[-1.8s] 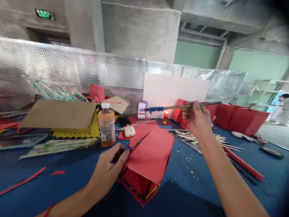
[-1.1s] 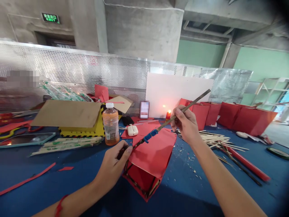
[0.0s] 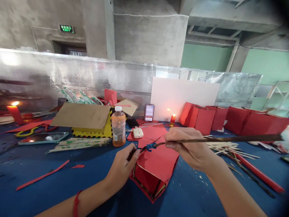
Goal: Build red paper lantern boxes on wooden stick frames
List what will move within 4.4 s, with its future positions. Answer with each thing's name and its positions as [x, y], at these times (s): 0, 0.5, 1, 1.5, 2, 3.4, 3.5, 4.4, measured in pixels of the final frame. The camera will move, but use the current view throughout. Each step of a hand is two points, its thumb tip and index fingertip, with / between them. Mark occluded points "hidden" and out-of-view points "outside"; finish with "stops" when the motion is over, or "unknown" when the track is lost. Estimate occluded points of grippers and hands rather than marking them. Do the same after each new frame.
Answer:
red paper lantern box: [155, 164] [155, 165] [154, 166] [156, 164] [158, 163] [161, 164] stops
wooden stick with blue-wrapped tip: [185, 141] [187, 146] [175, 157] [169, 158] [168, 159] [167, 160] [165, 160] [162, 161]
left hand: [140, 148]/[134, 159] [139, 148]/[134, 159] [139, 151]/[135, 161] [142, 156]/[139, 163] [146, 164]/[145, 165] [145, 166]/[148, 164] [145, 168]/[148, 165] [146, 164]/[141, 167]
right hand: [167, 142]/[164, 149] [168, 142]/[166, 150] [172, 156]/[166, 140] [163, 166]/[153, 160] [164, 169]/[152, 163] [170, 170]/[153, 164] [168, 169]/[151, 161] [159, 164]/[149, 158]

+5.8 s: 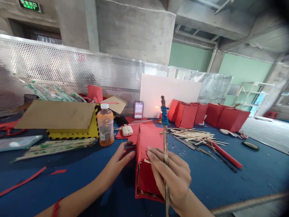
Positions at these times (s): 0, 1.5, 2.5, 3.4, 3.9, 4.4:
red paper lantern box: [149, 158] [144, 158] [142, 161] [143, 157] [143, 161] [143, 161]
wooden stick with blue-wrapped tip: [166, 151] [171, 161] [172, 158] [165, 144] [186, 114] [188, 121]
left hand: [134, 148]/[132, 143] [143, 184]/[130, 138] [127, 165]/[125, 171] [129, 164]/[126, 169] [122, 152]/[122, 161] [122, 151]/[124, 148]
right hand: [155, 159]/[146, 155] [155, 169]/[139, 168] [146, 168]/[131, 167] [145, 168]/[129, 166] [163, 123]/[171, 117] [182, 116]/[181, 118]

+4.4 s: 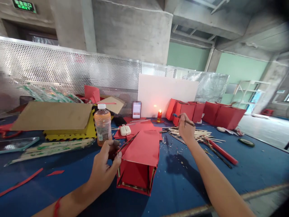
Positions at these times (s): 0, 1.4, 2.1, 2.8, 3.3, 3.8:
wooden stick with blue-wrapped tip: [184, 120] [174, 120] stops
left hand: [118, 150]/[120, 148] [120, 160]/[121, 153] [120, 158]/[121, 153] stops
right hand: [178, 115]/[178, 117] [177, 120]/[175, 119] stops

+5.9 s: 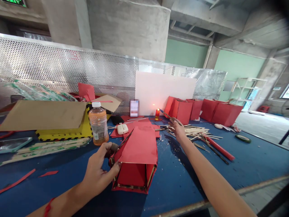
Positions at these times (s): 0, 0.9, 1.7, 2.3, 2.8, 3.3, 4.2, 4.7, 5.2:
red paper lantern box: [136, 158] [136, 158] [136, 158] [137, 158] [136, 159] [136, 159] [135, 159] [134, 164] [133, 161]
wooden stick with blue-wrapped tip: [171, 119] [171, 119] [171, 118] [170, 114] [158, 125] [154, 127] [149, 155] [154, 157] [148, 139]
left hand: [116, 156]/[117, 151] [116, 157]/[117, 151] [116, 157]/[117, 152] [115, 157]/[117, 154] [115, 157]/[117, 153] [116, 153]/[117, 153] [113, 150]/[115, 150] [110, 151]/[112, 153] [114, 152]/[114, 156]
right hand: [173, 118]/[172, 117] [173, 118]/[172, 117] [173, 118]/[172, 117] [176, 115]/[174, 115] [173, 111]/[170, 116] [167, 114]/[166, 119] [165, 171]/[156, 169] [156, 177]/[154, 182] [132, 172]/[122, 166]

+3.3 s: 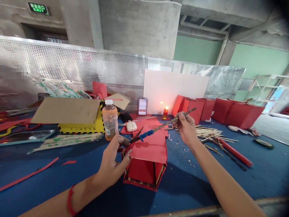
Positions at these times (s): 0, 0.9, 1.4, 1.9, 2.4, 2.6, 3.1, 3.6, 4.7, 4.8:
wooden stick with blue-wrapped tip: [165, 125] [164, 152] [167, 155] [159, 137] [174, 136] [184, 146] [182, 139] [181, 137] [170, 135] [170, 135]
left hand: [128, 148]/[129, 148] [125, 145]/[126, 145] [123, 146]/[124, 147] [126, 147]/[126, 151] [125, 150]/[127, 149] [126, 150]/[127, 150] [128, 150]/[126, 149] [130, 149]/[121, 152] [132, 153]/[123, 157] [132, 153]/[124, 157]
right hand: [179, 113]/[176, 118] [182, 169]/[171, 166] [170, 174]/[167, 179] [144, 168]/[134, 161] [143, 156]/[131, 150] [141, 154]/[130, 150] [143, 153]/[129, 152] [144, 153]/[133, 149] stops

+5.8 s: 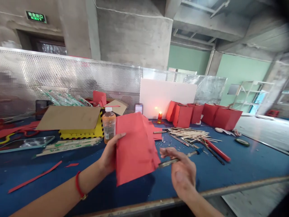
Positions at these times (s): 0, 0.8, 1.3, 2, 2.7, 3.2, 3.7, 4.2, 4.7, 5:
red paper lantern box: [144, 143] [135, 142] [134, 144] [141, 143] [146, 153] [148, 152] [144, 154] [157, 157] [158, 163] [158, 165]
wooden stick with blue-wrapped tip: [181, 158] [175, 147] stops
right hand: [178, 168]/[166, 153] [151, 166]/[150, 132] [141, 173]/[146, 132] [156, 149]/[154, 140] [163, 150]/[159, 145] [165, 153]/[161, 150] [161, 156]/[157, 154] [157, 162]/[151, 156] [153, 164]/[146, 164] [154, 166]/[147, 165]

